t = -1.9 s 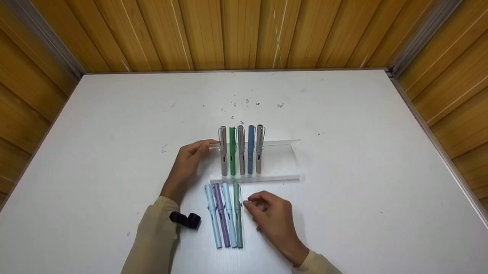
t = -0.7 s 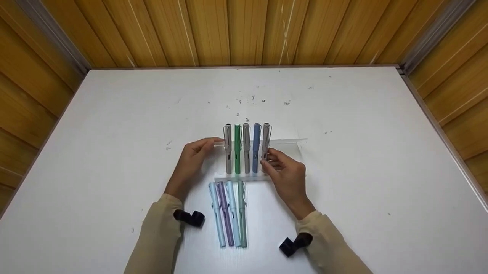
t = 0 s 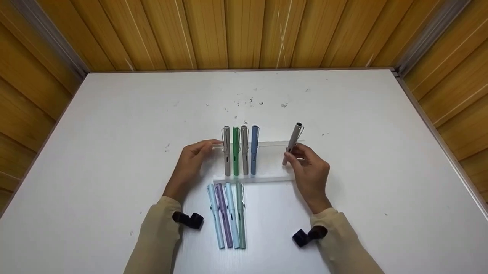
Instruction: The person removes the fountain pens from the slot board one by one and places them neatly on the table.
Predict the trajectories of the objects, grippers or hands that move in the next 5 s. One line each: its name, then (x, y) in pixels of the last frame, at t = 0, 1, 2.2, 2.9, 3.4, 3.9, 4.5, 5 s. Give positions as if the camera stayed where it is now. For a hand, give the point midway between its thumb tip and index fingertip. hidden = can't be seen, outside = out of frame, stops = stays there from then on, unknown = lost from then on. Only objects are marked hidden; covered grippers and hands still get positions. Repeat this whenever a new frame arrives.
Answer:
beige-grey fountain pen: hidden (326, 153) (297, 185) (272, 197) (258, 208) (255, 212) (252, 214) (249, 215)

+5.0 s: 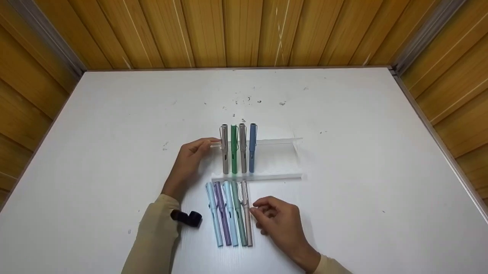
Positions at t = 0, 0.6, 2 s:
right hand: (255, 210) (266, 164) (257, 160)

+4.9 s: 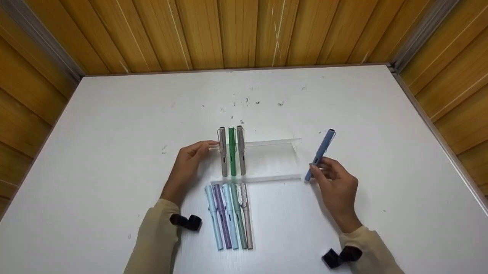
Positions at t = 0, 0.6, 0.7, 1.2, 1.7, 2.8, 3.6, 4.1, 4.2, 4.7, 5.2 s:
dark blue fountain pen: (319, 155) (315, 175) (316, 175) (307, 178) (286, 188) (253, 212) stops
right hand: (318, 166) (314, 186) (314, 186) (305, 189) (286, 199) (255, 223) (256, 222) (263, 190) (264, 182) (254, 157) (245, 161)

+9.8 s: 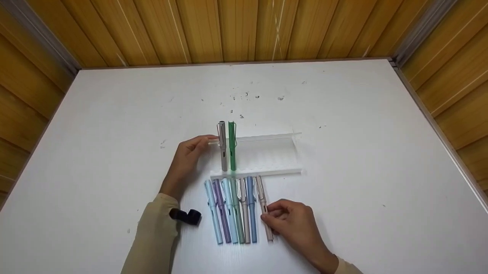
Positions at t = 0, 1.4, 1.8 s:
right hand: (267, 217) (246, 157) (234, 160)

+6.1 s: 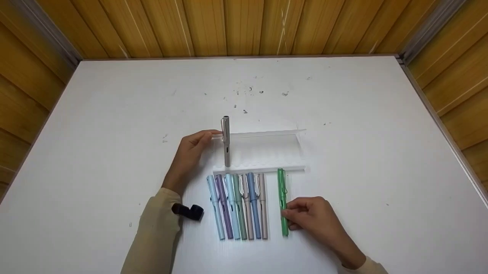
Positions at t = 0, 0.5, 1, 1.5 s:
bright green fountain pen: (283, 202) (279, 203) (270, 204) (270, 204)
right hand: (286, 215) (283, 215) (286, 198) (255, 152)

